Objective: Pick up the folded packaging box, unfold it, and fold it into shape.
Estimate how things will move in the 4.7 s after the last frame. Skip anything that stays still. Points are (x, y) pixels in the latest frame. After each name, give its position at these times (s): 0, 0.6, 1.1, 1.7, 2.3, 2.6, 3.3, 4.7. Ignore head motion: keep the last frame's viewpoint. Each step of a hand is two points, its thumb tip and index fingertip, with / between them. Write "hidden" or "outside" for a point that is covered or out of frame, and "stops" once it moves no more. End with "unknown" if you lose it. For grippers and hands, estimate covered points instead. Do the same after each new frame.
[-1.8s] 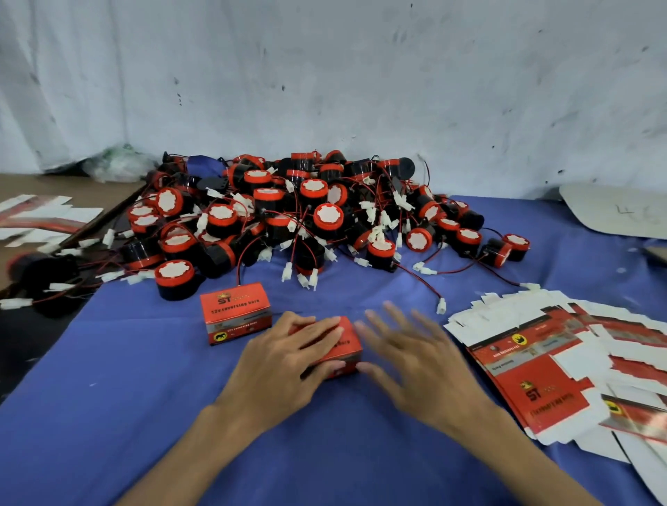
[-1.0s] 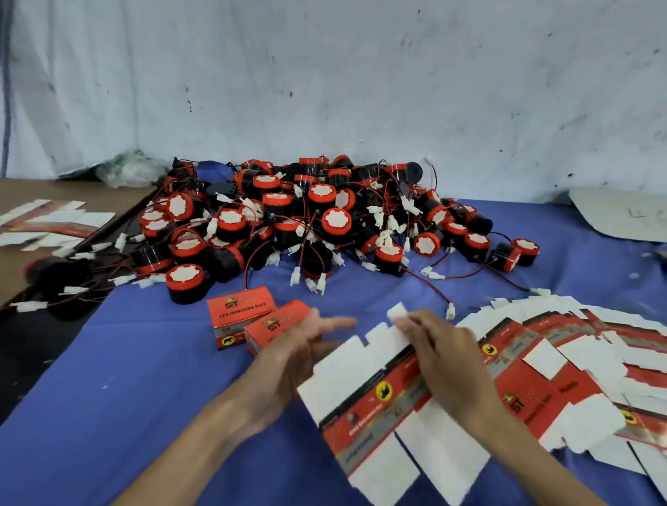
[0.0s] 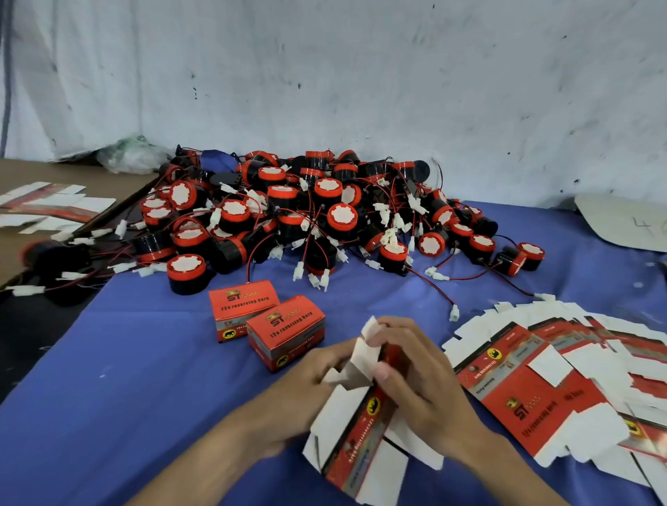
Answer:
red packaging box: (365, 423) (360, 428) (360, 399) (361, 391) (358, 393) (360, 397) (368, 332) (343, 345)
red and black headlamp: (342, 221) (342, 221) (342, 221) (342, 221) (342, 221) (342, 221) (342, 221) (328, 248)
left hand: (385, 372)/(403, 356) (362, 385)/(363, 396) (324, 310)/(348, 315) (361, 343)/(353, 335) (348, 338)/(342, 335) (347, 349)/(354, 365) (354, 340)/(340, 289) (332, 342)/(331, 316)
right hand: (373, 354)/(369, 341) (342, 416)/(363, 366) (357, 384)/(358, 320) (375, 358)/(391, 321) (376, 357)/(360, 368) (377, 358)/(372, 348) (374, 340)/(369, 342) (327, 261)/(319, 236)

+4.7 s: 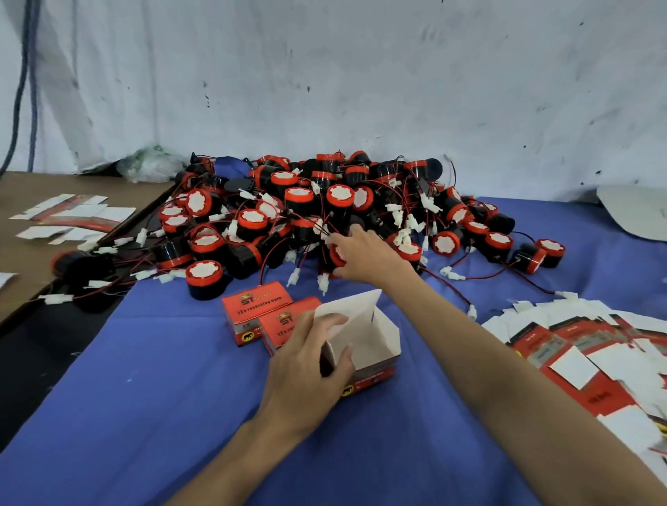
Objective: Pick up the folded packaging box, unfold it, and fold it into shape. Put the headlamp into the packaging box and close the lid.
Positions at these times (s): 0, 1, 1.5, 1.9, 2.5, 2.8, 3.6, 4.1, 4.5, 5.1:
red packaging box: (360, 349) (363, 379) (361, 360) (366, 358) (365, 359) (363, 359) (369, 368) stops
red and black headlamp: (342, 250) (379, 336) (355, 354) (358, 360) (356, 361) hidden hidden (364, 364) hidden hidden
left hand: (349, 346)/(347, 320) (374, 356)/(366, 305) (357, 352)/(353, 311) (365, 350)/(350, 320) (372, 361)/(346, 317) (377, 372)/(346, 319) (386, 382)/(350, 305) (383, 387)/(348, 304) (373, 386)/(346, 304) (361, 347)/(362, 306)
right hand: (340, 264)/(333, 238) (354, 366)/(357, 296) (355, 372)/(350, 316) (434, 340)/(405, 321) (355, 325)/(347, 323) (347, 342)/(350, 354) (338, 377)/(339, 371) (355, 356)/(344, 343) (353, 357)/(337, 339) (352, 350)/(341, 348)

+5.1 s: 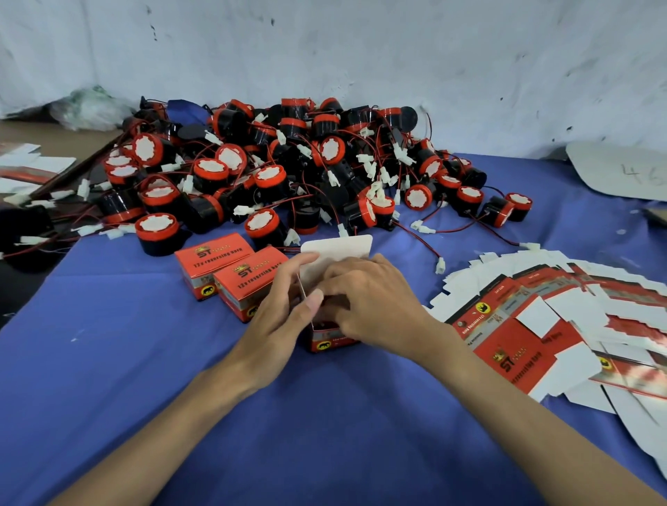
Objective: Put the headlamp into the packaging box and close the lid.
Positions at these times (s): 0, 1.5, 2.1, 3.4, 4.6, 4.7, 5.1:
red packaging box: (336, 315) (347, 319) (344, 318) (349, 315) (352, 320) stops
left hand: (323, 294)/(325, 253) (343, 318)/(352, 292) (346, 318)/(348, 296) (352, 323)/(360, 296) (356, 334)/(368, 287) (359, 339)/(367, 290) (353, 331)/(367, 298)
right hand: (316, 301)/(306, 299) (368, 321)/(364, 297) (375, 313)/(368, 295) (371, 311)/(371, 297) (379, 315)/(374, 303) (378, 317)/(373, 305) (376, 323)/(374, 316)

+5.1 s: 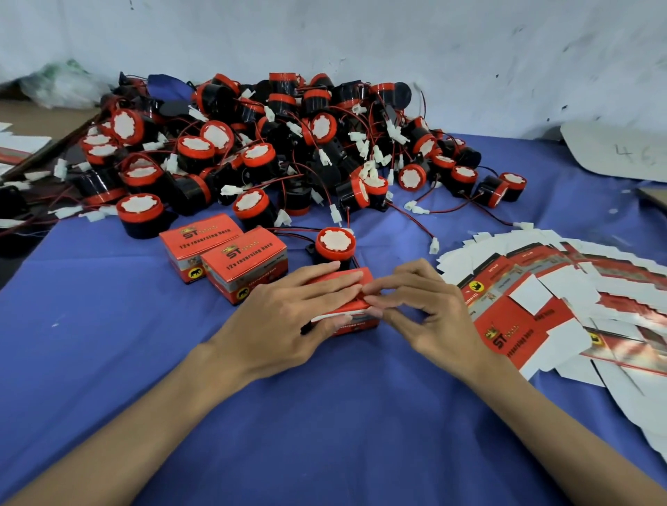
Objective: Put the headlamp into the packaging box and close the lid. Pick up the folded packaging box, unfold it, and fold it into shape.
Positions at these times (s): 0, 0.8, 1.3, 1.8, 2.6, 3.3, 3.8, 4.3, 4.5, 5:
red packaging box: (344, 302) (292, 271) (275, 260) stops
red packaging box: (513, 311) (516, 310) (372, 368) (380, 366) (342, 323) (332, 337) (338, 341) (338, 334) (337, 336) (354, 336)
left hand: (346, 311)/(360, 278) (321, 281)/(328, 254) (355, 321)/(373, 328) (386, 332)/(404, 326) (344, 285)/(311, 246) (339, 259)/(363, 279) (344, 272)/(337, 304) (325, 261)/(334, 271) (322, 280)/(341, 285) (359, 300)/(351, 294)
right hand: (369, 303)/(367, 295) (453, 288)/(449, 284) (370, 270)/(361, 278) (386, 257)/(378, 266) (344, 306)/(355, 263) (359, 285)/(334, 276) (369, 283)/(340, 316) (367, 292)/(359, 323) (365, 296)/(357, 275) (384, 284)/(359, 289)

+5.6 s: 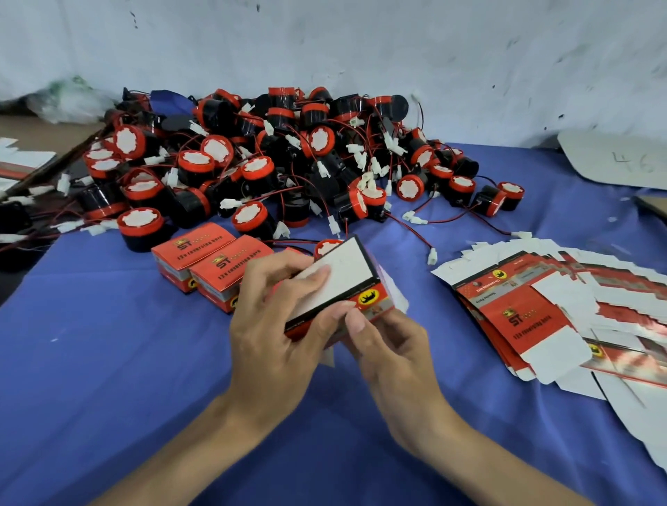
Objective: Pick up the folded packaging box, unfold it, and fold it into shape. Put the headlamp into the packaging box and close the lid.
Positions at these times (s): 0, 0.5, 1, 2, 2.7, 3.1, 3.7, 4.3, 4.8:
red packaging box: (342, 292) (354, 288) (350, 283) (345, 302) (354, 303) (349, 318) (330, 310) (327, 307) (326, 324)
red and black headlamp: (328, 249) (328, 249) (328, 249) (328, 249) (328, 249) (328, 249) (360, 265) (423, 233) (314, 284)
left hand: (336, 286)/(321, 264) (342, 310)/(359, 285) (359, 333)/(344, 260) (363, 331)/(345, 280) (362, 345)/(353, 290) (372, 360)/(333, 244) (326, 318)/(314, 275) (322, 318)/(312, 268) (325, 307)/(316, 256)
right hand: (341, 316)/(321, 315) (359, 308)/(334, 299) (352, 304)/(353, 291) (345, 329)/(335, 304) (340, 336)/(333, 310) (367, 362)/(344, 367) (349, 274)/(340, 252) (412, 268)/(415, 219) (297, 327)/(316, 238)

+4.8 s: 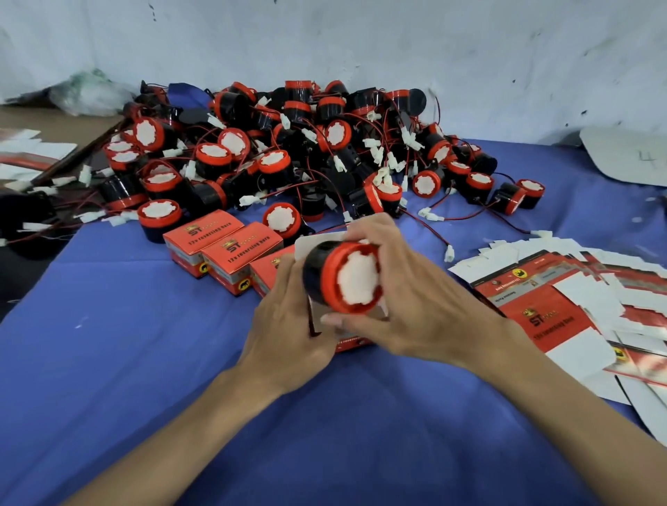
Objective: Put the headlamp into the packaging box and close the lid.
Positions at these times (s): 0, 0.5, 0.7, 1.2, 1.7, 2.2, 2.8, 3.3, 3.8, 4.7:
red packaging box: (344, 318) (341, 312) (343, 309) (350, 306) (362, 306) (356, 299) (358, 304) (360, 305) (368, 310) (369, 319)
red and black headlamp: (344, 276) (339, 298) (345, 308) (340, 305) (353, 309) (336, 308) (344, 306) hidden hidden hidden
left hand: (343, 302)/(334, 250) (325, 287)/(333, 255) (338, 294)/(332, 257) (360, 309)/(339, 262) (378, 313)/(350, 259) (370, 327)/(348, 259) (371, 325)/(349, 257) (369, 327)/(348, 260) (347, 292)/(349, 279) (377, 329)/(374, 288)
right hand: (317, 320)/(337, 231) (345, 300)/(338, 258) (361, 308)/(335, 273) (377, 300)/(347, 286) (363, 263)/(348, 265) (328, 299)/(328, 299) (355, 295)/(338, 283) (340, 299)/(334, 313) (357, 320)/(356, 338) (395, 315)/(384, 286)

